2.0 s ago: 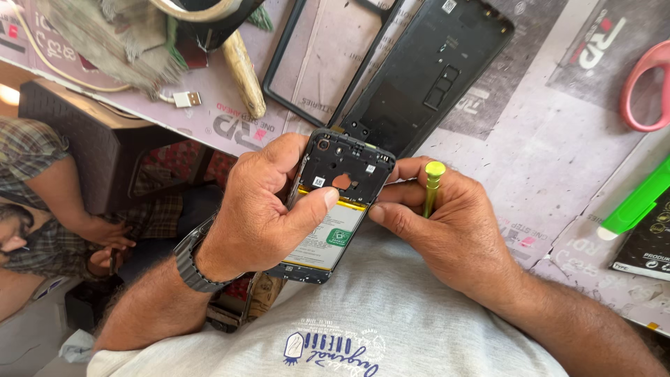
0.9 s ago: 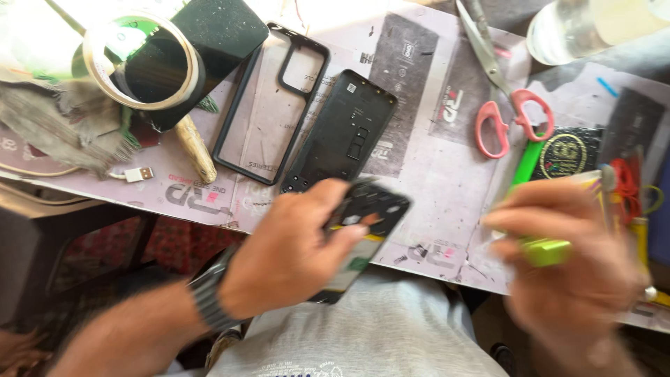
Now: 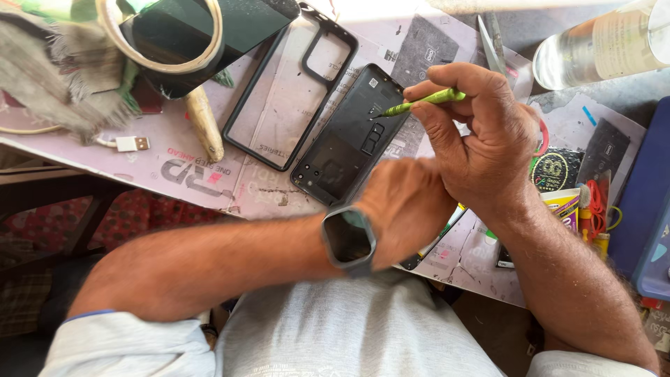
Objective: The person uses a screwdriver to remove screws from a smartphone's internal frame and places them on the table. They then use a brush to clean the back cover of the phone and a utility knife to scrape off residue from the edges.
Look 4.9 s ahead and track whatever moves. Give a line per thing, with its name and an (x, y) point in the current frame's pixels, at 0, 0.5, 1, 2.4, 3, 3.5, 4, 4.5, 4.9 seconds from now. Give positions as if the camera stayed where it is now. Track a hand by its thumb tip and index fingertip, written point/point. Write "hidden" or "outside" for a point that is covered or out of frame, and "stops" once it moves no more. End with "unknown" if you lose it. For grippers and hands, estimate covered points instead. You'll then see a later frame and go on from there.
opened smartphone with exposed battery: (434, 230) (435, 208) stops
lime green precision screwdriver: (423, 102) (480, 88) (499, 101) (551, 151) (538, 155) (532, 143) (574, 187) (545, 198) (545, 200)
left hand: (427, 197)/(426, 198) (378, 136)/(368, 115) (422, 122)/(425, 104) (433, 134)/(420, 128) (438, 148)/(431, 137) (437, 150)/(426, 141) (438, 216)/(455, 162) (416, 251)/(435, 194) (415, 251)/(435, 195)
right hand: (418, 102)/(445, 81) (498, 80)/(536, 50) (542, 104)/(553, 82) (590, 162)/(642, 143) (577, 160)/(622, 142) (569, 143)/(606, 121) (595, 197)/(646, 182) (552, 201)/(594, 186) (554, 203)/(594, 190)

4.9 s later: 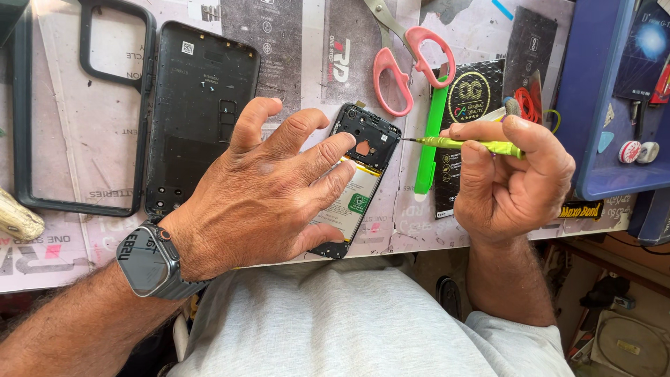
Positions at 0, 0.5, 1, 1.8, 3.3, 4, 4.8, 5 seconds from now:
lime green precision screwdriver: (465, 146) (446, 152) (461, 146) (451, 146) (453, 144) (454, 139) (291, 96) (280, 91)
left hand: (337, 243)/(343, 172) (331, 180)/(334, 148) (365, 135)/(369, 108) (339, 191)/(355, 137) (330, 236)/(332, 173) (330, 240)/(332, 175) (70, 17)/(64, 12) (20, 1)/(5, 8)
right hand: (475, 146)/(516, 123) (435, 154)/(467, 125) (442, 143)/(465, 110) (432, 145)/(457, 112) (433, 140)/(458, 109) (439, 136)/(469, 100) (276, 99)/(289, 43) (267, 97)/(275, 40)

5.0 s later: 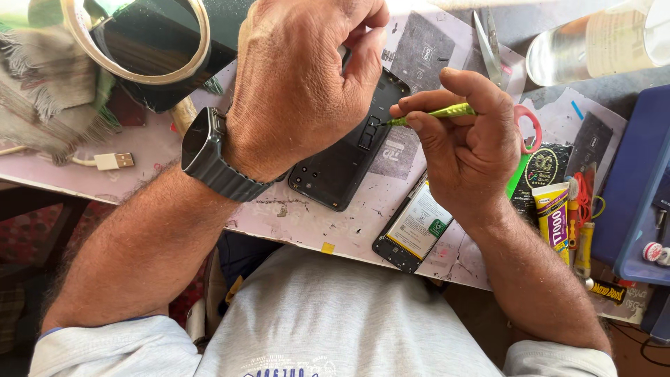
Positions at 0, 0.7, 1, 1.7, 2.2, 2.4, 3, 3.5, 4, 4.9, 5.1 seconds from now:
lime green precision screwdriver: (433, 115) (503, 121) (507, 121) (504, 126) (502, 125) (501, 129) (502, 128) (513, 137) (525, 141) (530, 174) (524, 169)
left hand: (369, 32)/(372, 33) (396, 138)/(409, 120) (407, 141)/(408, 132) (400, 139)/(393, 138) (402, 138)/(390, 140) (403, 136)/(382, 134) (410, 142)/(390, 134) (418, 148)/(409, 142) (418, 151)/(412, 137) (404, 231)/(425, 171) (407, 232)/(427, 171)
right hand: (418, 118)/(450, 85) (500, 121)/(561, 79) (501, 125)/(563, 85) (500, 127)/(560, 89) (493, 128)/(554, 92) (490, 130)/(554, 93) (492, 129)/(558, 94) (499, 142)/(580, 92) (505, 145)/(586, 94) (522, 177)/(574, 156) (516, 171)/(563, 144)

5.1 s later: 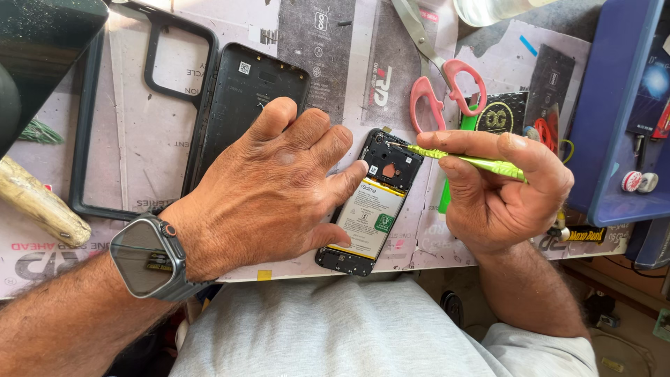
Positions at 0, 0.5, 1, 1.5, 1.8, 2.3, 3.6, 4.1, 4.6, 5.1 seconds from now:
lime green precision screwdriver: (461, 159) (455, 149) (452, 148) (448, 152) (436, 145) (438, 140) (439, 141) (448, 138) (444, 143) (435, 138)
left hand: (342, 242)/(354, 164) (338, 242)/(347, 171) (341, 241)/(349, 166) (337, 243)/(343, 173) (339, 243)/(351, 168) (339, 246)/(356, 166) (339, 253)/(356, 167) (342, 248)/(364, 167) stops
right hand: (454, 159)/(505, 124) (442, 152)/(498, 117) (439, 149)/(487, 114) (429, 158)/(481, 118) (421, 155)/(465, 107) (434, 144)/(458, 92) (420, 140)/(453, 94) (425, 137)/(448, 93) (422, 145)/(434, 111) (417, 137)/(437, 100)

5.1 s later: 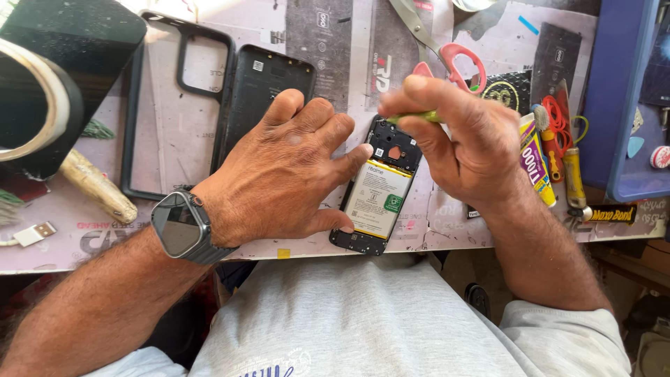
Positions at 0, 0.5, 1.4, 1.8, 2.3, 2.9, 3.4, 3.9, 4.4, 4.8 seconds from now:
lime green precision screwdriver: (419, 117) (428, 118) (280, 71) (294, 68) (357, 48) (393, 93) (391, 106) (396, 110) (398, 98) (391, 110)
left hand: (348, 228)/(362, 152) (342, 232)/(358, 154) outside (174, 59)/(167, 35) (287, 125)/(282, 101) (294, 129)/(263, 120) (298, 142)/(266, 128) (301, 138)/(265, 126) (300, 140)/(259, 132) (302, 141)/(259, 133)
right hand: (404, 119)/(415, 81) (408, 114)/(435, 79) (265, 76)/(266, 14) (286, 67)/outside (350, 50)/outside (399, 104)/(474, 2) (390, 121)/(464, 35) (399, 126)/(482, 39) (395, 105)/(478, 28) (388, 122)/(470, 35)

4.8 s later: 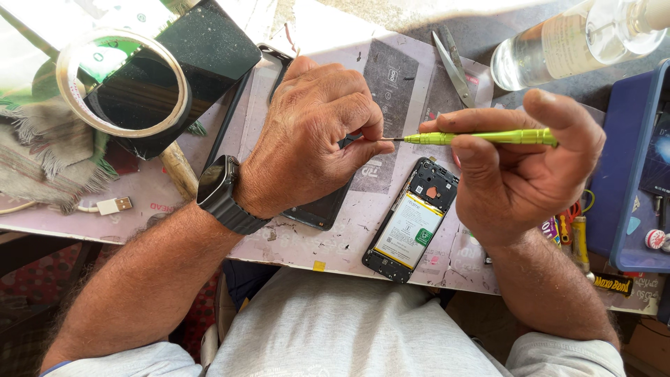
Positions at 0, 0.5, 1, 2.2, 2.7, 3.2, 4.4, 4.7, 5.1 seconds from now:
lime green precision screwdriver: (473, 138) (476, 146) (521, 195) (523, 190) (523, 217) (511, 198) (482, 170) (481, 169) (488, 176)
left hand: (394, 156)/(369, 144) (390, 161)/(371, 129) (390, 249)/(407, 186) (381, 249)/(386, 206) (383, 251)/(400, 196) (384, 249)/(397, 199) (382, 251)/(401, 193) (380, 256)/(406, 197) (377, 259)/(403, 199)
right hand: (468, 147)/(536, 97) (476, 149)/(544, 104) (518, 198)/(576, 174) (507, 188)/(508, 161) (519, 227)/(504, 198) (503, 204)/(503, 178) (470, 182)/(494, 148) (470, 177)/(494, 148) (477, 181)/(499, 149)

